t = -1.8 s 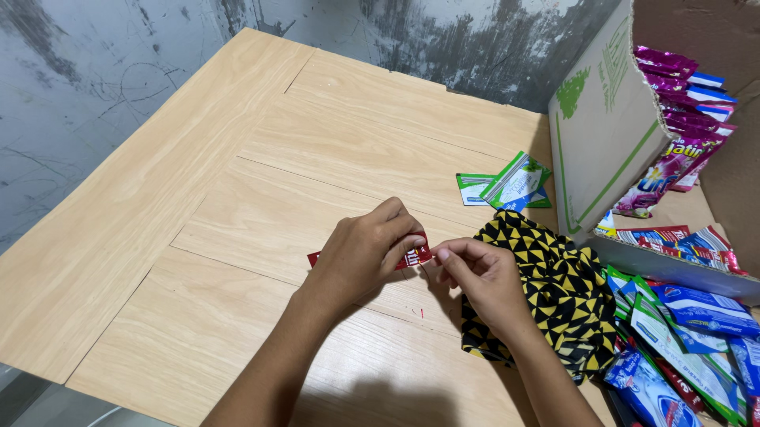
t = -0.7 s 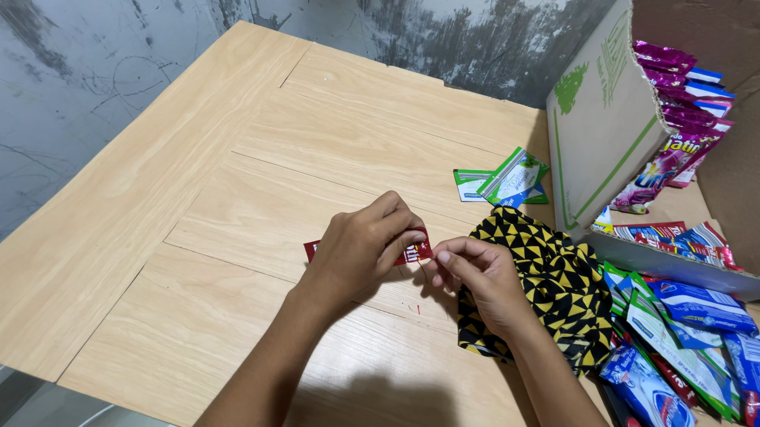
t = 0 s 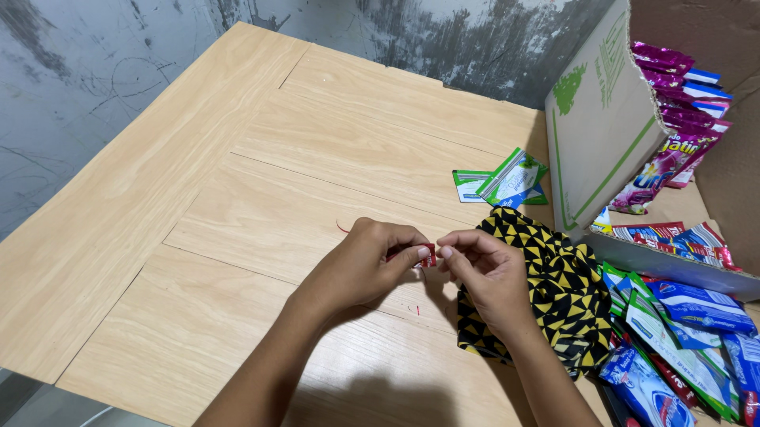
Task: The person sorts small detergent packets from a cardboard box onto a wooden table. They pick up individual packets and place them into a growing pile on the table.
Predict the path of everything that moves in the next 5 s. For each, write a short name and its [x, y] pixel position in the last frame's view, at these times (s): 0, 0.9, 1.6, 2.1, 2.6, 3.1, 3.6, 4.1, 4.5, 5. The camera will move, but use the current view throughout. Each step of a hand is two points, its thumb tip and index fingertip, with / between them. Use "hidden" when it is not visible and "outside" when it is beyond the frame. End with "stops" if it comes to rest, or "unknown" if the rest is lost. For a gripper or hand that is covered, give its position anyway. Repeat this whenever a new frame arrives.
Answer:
red toothpaste sachet: [420, 255] [376, 310] [389, 302] [450, 287] [590, 306] [644, 302] [632, 139] hidden hidden hidden
red toothpaste sachet: hidden hidden hidden hidden hidden hidden hidden hidden [741, 217] [524, 298]
red toothpaste sachet with blue shield: hidden hidden hidden hidden hidden hidden hidden [656, 244] [756, 217] [556, 294]
red toothpaste sachet with yellow label: hidden hidden hidden hidden hidden hidden hidden hidden [723, 208] [617, 217]
left hand: [426, 255]/[427, 258] [422, 277]/[409, 284] [427, 252]/[430, 254] [453, 240]/[459, 241] [589, 248]/[588, 252] [585, 264]/[589, 268] [566, 251]/[574, 259] [565, 251]/[572, 258] [573, 250]/[578, 256] [550, 291]/[556, 286]
right hand: [446, 251]/[440, 250] [431, 272]/[431, 270] [452, 241]/[441, 269] [488, 245]/[483, 250] [608, 295]/[589, 279] [661, 296]/[653, 282] [648, 117]/[660, 113] [652, 261]/[646, 240] [746, 199]/outside [573, 268]/[567, 252]

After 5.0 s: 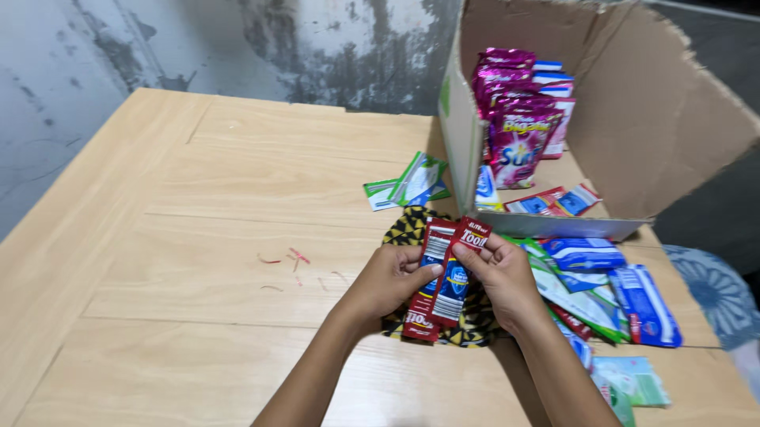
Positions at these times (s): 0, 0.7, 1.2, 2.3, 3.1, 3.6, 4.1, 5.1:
red toothpaste sachet: [426, 282] [392, 269] [426, 272] [416, 281] [369, 295] [363, 286] [366, 286] [366, 277]
red toothpaste sachet with blue shield: [458, 272] [429, 294] [427, 327] stops
red toothpaste sachet with yellow label: [485, 195] [364, 238] [454, 261] hidden hidden hidden hidden hidden
left hand: [440, 270]/[448, 265] [391, 246]/[390, 235] [416, 266]/[417, 273] [407, 260]/[411, 254] [364, 284]/[356, 286] [352, 279]/[351, 282] [361, 281]/[355, 282] [361, 274]/[358, 278]
right hand: [457, 247]/[454, 234] [413, 315]/[398, 271] [456, 257]/[454, 245] [437, 251]/[433, 245] [368, 285]/[373, 281] [368, 279]/[368, 275] [368, 283]/[366, 274] [369, 277]/[368, 270]

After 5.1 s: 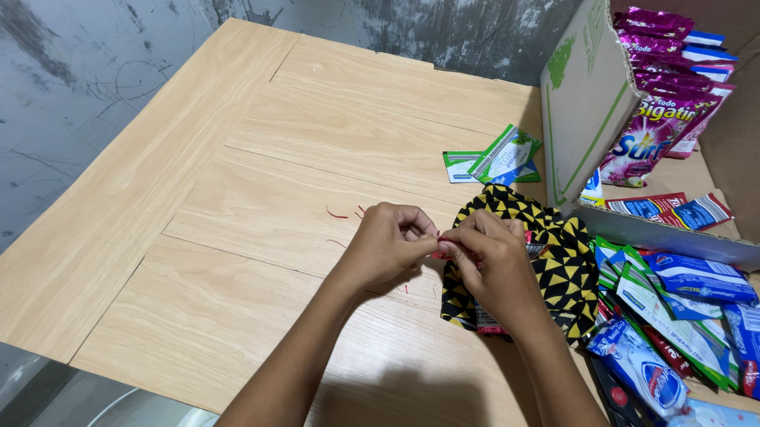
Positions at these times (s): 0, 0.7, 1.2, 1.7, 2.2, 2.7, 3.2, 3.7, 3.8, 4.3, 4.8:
red toothpaste sachet: [443, 248] [455, 243] [457, 241] [468, 247] [472, 246] [459, 241] [467, 243] [490, 241] [512, 238] [640, 193] hidden
left hand: [438, 243]/[433, 247] [434, 224]/[434, 230] [435, 241]/[433, 242] [434, 227]/[431, 233] [428, 239]/[431, 242] [435, 240]/[430, 244] [445, 245]/[435, 239] [402, 200]/[398, 212] [397, 199]/[390, 211] [432, 211]/[415, 226] [444, 225]/[437, 231]
right hand: [446, 249]/[446, 241] [444, 245]/[447, 235] [448, 245]/[450, 236] [447, 238]/[450, 233] [446, 236]/[452, 232] [451, 236]/[447, 233] [449, 241]/[459, 237] [460, 233]/[462, 229] [482, 229]/[483, 222] [640, 146]/[668, 123] [709, 34]/[735, 9]

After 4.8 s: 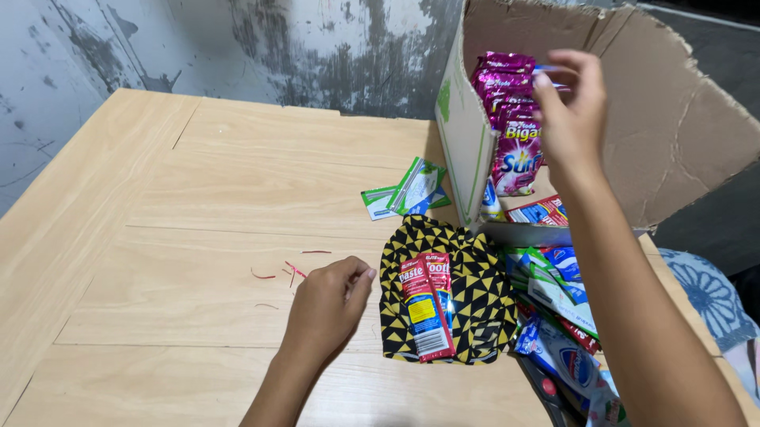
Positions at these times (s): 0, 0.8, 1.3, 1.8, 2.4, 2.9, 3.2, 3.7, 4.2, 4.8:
red toothpaste sachet with blue shield: [443, 297] [418, 302] [412, 293] [416, 290] [482, 286] [459, 291] [477, 288] [511, 138] hidden hidden
red toothpaste sachet with yellow label: [423, 308] [438, 311] [439, 297] [456, 283] [384, 284] [406, 286] [468, 251] [509, 132] hidden hidden
red toothpaste sachet: [537, 213] [537, 213] [537, 213] [537, 213] [537, 213] [537, 213] [537, 213] [537, 213] [537, 213] [548, 161]
left hand: [371, 273]/[366, 278] [414, 312]/[410, 280] [413, 300]/[413, 285] [403, 287]/[413, 275] [355, 249]/[418, 258] [382, 254]/[432, 259] [447, 252]/[476, 253] [427, 242]/[452, 239] [432, 242]/[452, 238] [439, 243]/[454, 237]
right hand: [541, 82]/[553, 63] [429, 317]/[438, 284] [437, 306]/[434, 281] [463, 280]/[441, 271] [508, 251]/[439, 257] [478, 262]/[444, 273] [481, 269]/[467, 255] [510, 130]/[518, 117] [542, 142]/[539, 150] [565, 173]/[573, 163]

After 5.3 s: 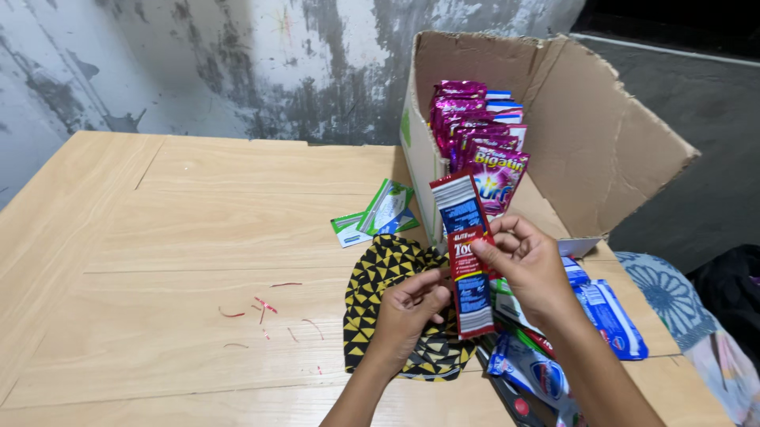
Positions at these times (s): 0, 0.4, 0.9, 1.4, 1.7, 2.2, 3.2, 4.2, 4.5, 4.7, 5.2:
red toothpaste sachet: [471, 285] [461, 299] [456, 294] [422, 318] [419, 334] [383, 342] [358, 360] [412, 345] [438, 340] [440, 343] [435, 354]
red toothpaste sachet: [461, 213] [461, 228] [472, 238] [454, 271] stops
left hand: [444, 289]/[448, 271] [450, 290]/[454, 287] [440, 283]/[448, 288] [422, 278]/[449, 316] [433, 301]/[441, 308] [414, 326]/[409, 314] [408, 346]/[398, 339] [398, 309]/[388, 308] [409, 323]/[405, 312] [406, 322]/[409, 323] [405, 339]/[404, 340]
right hand: [478, 244]/[482, 233] [474, 260]/[475, 253] [486, 261]/[479, 261] [479, 273]/[475, 263] [456, 294]/[452, 289] [436, 312]/[427, 316] [420, 339]/[417, 343] [429, 315]/[423, 314] [430, 317]/[424, 305] [424, 326]/[417, 323] [416, 346]/[413, 339]

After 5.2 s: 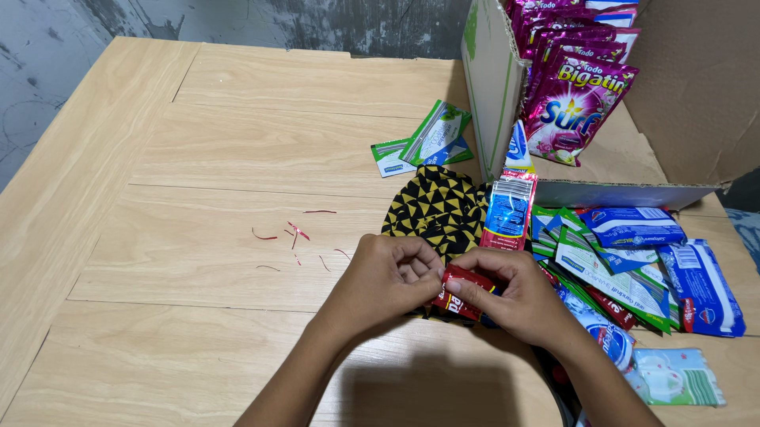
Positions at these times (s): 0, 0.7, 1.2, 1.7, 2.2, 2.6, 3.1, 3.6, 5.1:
red toothpaste sachet: [473, 298] [463, 296] [467, 288] [467, 293] [463, 297] [462, 296] [456, 292] [475, 276] [477, 282]
left hand: [441, 279]/[439, 280] [438, 278]/[431, 286] [443, 282]/[432, 286] [437, 270]/[432, 278] [440, 292]/[431, 291] [435, 292]/[430, 291] [434, 282]/[430, 286] [415, 254]/[406, 229] [452, 271]/[450, 280]
right hand: [451, 287]/[449, 279] [447, 288]/[449, 283] [446, 288]/[449, 280] [450, 287]/[454, 286] [445, 293]/[453, 290] [446, 290]/[451, 289] [441, 289]/[443, 283] [461, 275]/[464, 266] [466, 277]/[468, 273]

